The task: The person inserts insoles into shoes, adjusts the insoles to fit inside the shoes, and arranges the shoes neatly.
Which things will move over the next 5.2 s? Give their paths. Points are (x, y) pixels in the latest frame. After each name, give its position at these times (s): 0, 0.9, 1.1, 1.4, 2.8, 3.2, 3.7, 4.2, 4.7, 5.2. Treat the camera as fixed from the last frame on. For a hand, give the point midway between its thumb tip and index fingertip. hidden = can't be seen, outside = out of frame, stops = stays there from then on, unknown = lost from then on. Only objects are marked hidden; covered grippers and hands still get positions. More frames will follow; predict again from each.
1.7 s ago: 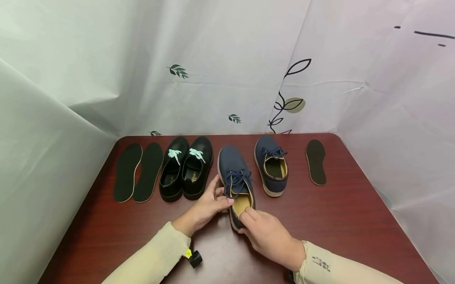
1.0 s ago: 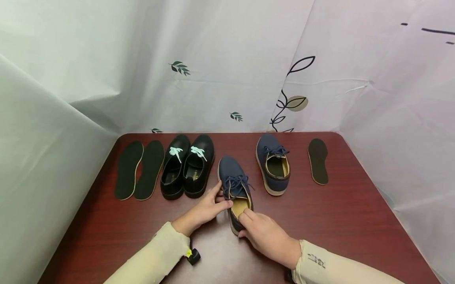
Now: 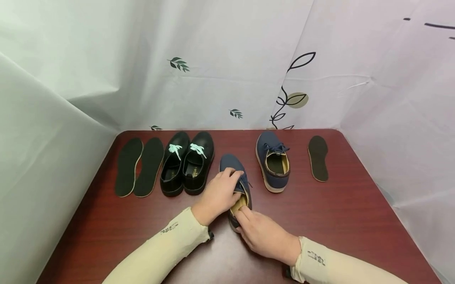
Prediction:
dark insole: (318, 158) (318, 158) (318, 158) (318, 158) (318, 158) (316, 154) (319, 166) (315, 165) (318, 169) (322, 165)
right hand: (232, 225) (236, 213) (233, 206) (234, 200) (301, 155) (310, 157) (316, 165) (314, 167) (318, 174) (322, 168)

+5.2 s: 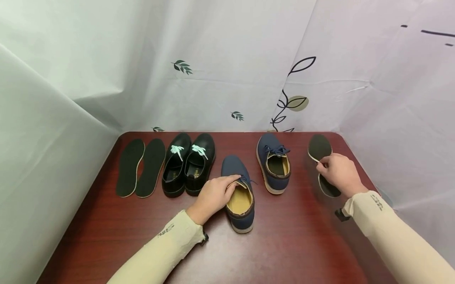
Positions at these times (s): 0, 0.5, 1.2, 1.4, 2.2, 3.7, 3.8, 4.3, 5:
dark insole: (323, 165) (298, 176) (265, 218) (264, 226) (246, 218) (238, 204) (236, 203) stops
right hand: (322, 170) (296, 179) (262, 220) (261, 226) (243, 215) (245, 217) (243, 215) (239, 209) (245, 214)

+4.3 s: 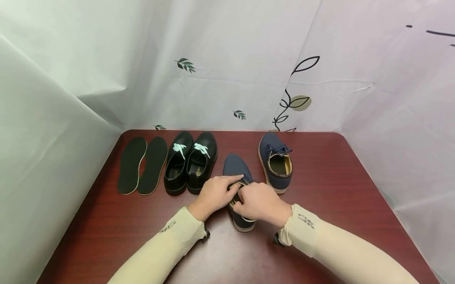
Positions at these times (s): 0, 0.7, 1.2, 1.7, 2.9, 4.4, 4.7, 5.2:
right hand: (241, 208) (247, 213) (240, 205) (237, 204) (240, 221) (248, 228) (244, 224) (241, 228)

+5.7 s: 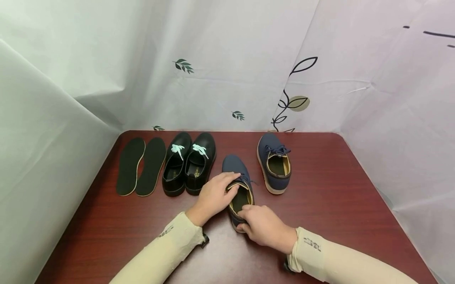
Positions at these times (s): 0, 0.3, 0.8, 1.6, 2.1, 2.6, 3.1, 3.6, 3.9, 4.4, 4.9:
navy blue lace-up shoe: (238, 190) (239, 190) (237, 189) (253, 169) (270, 158) (279, 154) (293, 152) (304, 154) (310, 158) (313, 167) (309, 168)
dark insole: (240, 200) (240, 201) (240, 205) (257, 190) (273, 179) (281, 175) (294, 171) (303, 170) (310, 171) (313, 175) (309, 173)
left hand: (237, 181) (229, 173) (215, 174) (227, 153) (240, 142) (253, 142) (270, 147) (289, 163) (297, 167) (301, 181) (295, 199)
right hand: (235, 229) (238, 232) (239, 236) (255, 217) (271, 205) (279, 200) (288, 196) (298, 195) (304, 197) (306, 202) (303, 195)

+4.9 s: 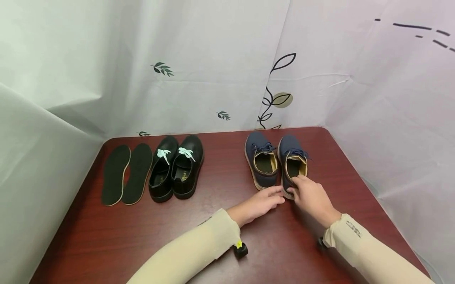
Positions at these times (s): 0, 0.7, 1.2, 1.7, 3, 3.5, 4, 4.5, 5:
left hand: (283, 195) (258, 202) (237, 203) (211, 198) (164, 184) (164, 187) (165, 186) (161, 183) (154, 153)
right hand: (290, 191) (282, 182) (281, 178) (270, 179) (202, 191) (174, 187) (170, 190) (175, 200) (180, 210)

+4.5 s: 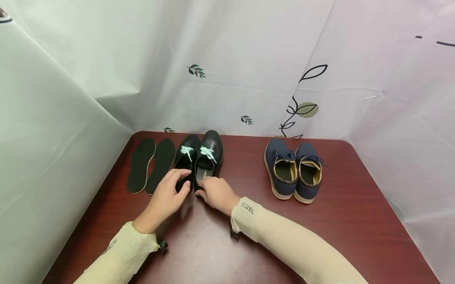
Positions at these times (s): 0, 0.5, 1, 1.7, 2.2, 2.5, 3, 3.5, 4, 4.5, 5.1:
black leather shoe with mint laces: (208, 162) (204, 161) (202, 162) (228, 170) (237, 184) (237, 190) (236, 192) stops
left hand: (185, 178) (180, 149) (186, 150) (211, 156) (222, 170) (222, 175) (223, 178) (233, 187) (231, 183) stops
right hand: (195, 195) (199, 205) (199, 208) (224, 220) (233, 234) (232, 233) (231, 229) (231, 229) (230, 229) (233, 199) (235, 184)

